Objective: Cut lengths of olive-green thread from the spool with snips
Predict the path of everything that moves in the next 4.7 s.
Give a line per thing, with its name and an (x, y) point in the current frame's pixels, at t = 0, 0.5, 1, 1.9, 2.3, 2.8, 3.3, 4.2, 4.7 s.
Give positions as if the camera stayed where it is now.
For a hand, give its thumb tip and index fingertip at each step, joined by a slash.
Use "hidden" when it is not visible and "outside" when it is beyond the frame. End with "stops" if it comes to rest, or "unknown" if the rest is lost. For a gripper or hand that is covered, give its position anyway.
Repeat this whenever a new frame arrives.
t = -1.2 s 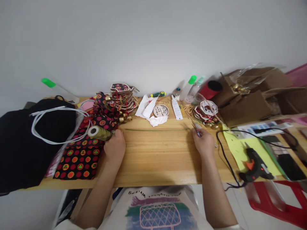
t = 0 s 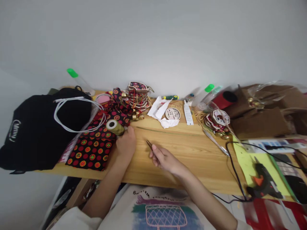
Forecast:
blue-handled thread snips: (151, 148) (145, 145) (143, 145) (140, 142) (139, 142) (139, 142) (139, 142) (202, 141) (193, 144)
right hand: (152, 145)/(151, 158) (142, 137)/(139, 144) (142, 134)/(138, 143) (139, 131)/(137, 138) (139, 132)/(137, 138) (139, 133)/(136, 138) (138, 132)/(137, 139) (206, 136)/(195, 137) (200, 148)/(198, 138)

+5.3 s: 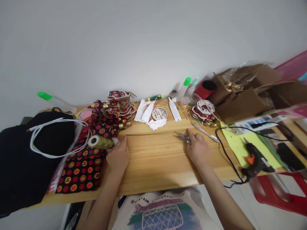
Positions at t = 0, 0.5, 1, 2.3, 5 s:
blue-handled thread snips: (184, 138) (190, 137) (193, 138) (173, 144) (208, 135)
left hand: (124, 145)/(125, 137) (123, 144)/(121, 136) (119, 145)/(120, 137) (151, 151)/(150, 151) unknown
right hand: (191, 141)/(188, 131) (193, 140)/(191, 130) (195, 142)/(193, 134) (164, 147)/(163, 151) (192, 142)/(195, 144)

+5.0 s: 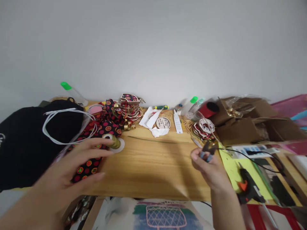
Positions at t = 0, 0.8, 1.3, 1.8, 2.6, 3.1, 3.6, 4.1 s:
blue-handled thread snips: (207, 152) (181, 156) (182, 159) (179, 160) (195, 147) (191, 146) stops
right hand: (192, 155)/(194, 158) (169, 155)/(166, 160) (168, 163)/(165, 161) (167, 162)/(168, 164) (192, 145)/(191, 147) (190, 146)/(190, 146) stops

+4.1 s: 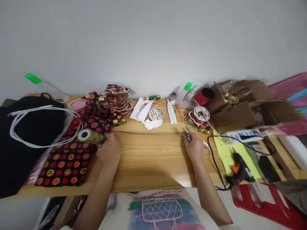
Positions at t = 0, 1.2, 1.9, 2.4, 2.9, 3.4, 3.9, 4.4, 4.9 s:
blue-handled thread snips: (187, 135) (184, 143) (126, 144) (122, 143) (121, 142) (120, 141) (119, 141) (119, 139) (123, 146)
right hand: (184, 134)/(185, 134) (180, 140)/(182, 146) (127, 137)/(126, 151) (124, 136)/(121, 146) (122, 135)/(120, 144) (122, 136)/(120, 144) (122, 136)/(120, 144) (122, 137)/(120, 144) (122, 148)/(124, 151)

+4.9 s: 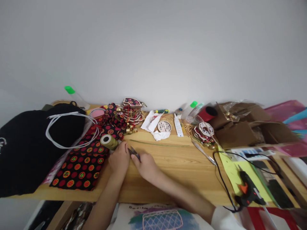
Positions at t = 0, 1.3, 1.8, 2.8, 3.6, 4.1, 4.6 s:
blue-handled thread snips: (134, 153) (156, 169) stops
left hand: (125, 146)/(125, 145) (127, 145)/(124, 146) (127, 146)/(127, 148) (127, 145)/(125, 148) (128, 149)/(126, 149) (96, 148)/(95, 143) (107, 143)/(103, 137)
right hand: (133, 155)/(134, 159) (163, 154)/(159, 144) (164, 155)/(160, 148) stops

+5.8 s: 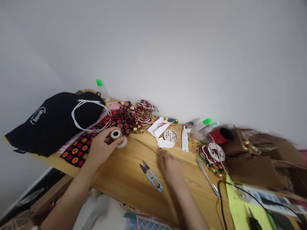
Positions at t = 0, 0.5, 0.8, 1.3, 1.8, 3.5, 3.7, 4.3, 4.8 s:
olive-green thread spool: (117, 136) (118, 142) (116, 146) (120, 142) (120, 141) (26, 151) (28, 149) (67, 145) (97, 136)
left hand: (122, 138)/(119, 131) (125, 144)/(121, 137) (126, 144)/(123, 142) (129, 141)/(127, 140) (129, 141)/(126, 140) (26, 150)/(32, 143) (17, 156)/(24, 146) (75, 143)/(77, 138) (110, 134)/(104, 133)
right hand: (163, 158)/(162, 153) (158, 155)/(156, 151) (160, 154)/(159, 149) (161, 153)/(160, 148) (157, 154)/(157, 146) (154, 152)/(157, 142) (139, 156)/(145, 136) (103, 192)/(100, 183) (150, 150)/(140, 164)

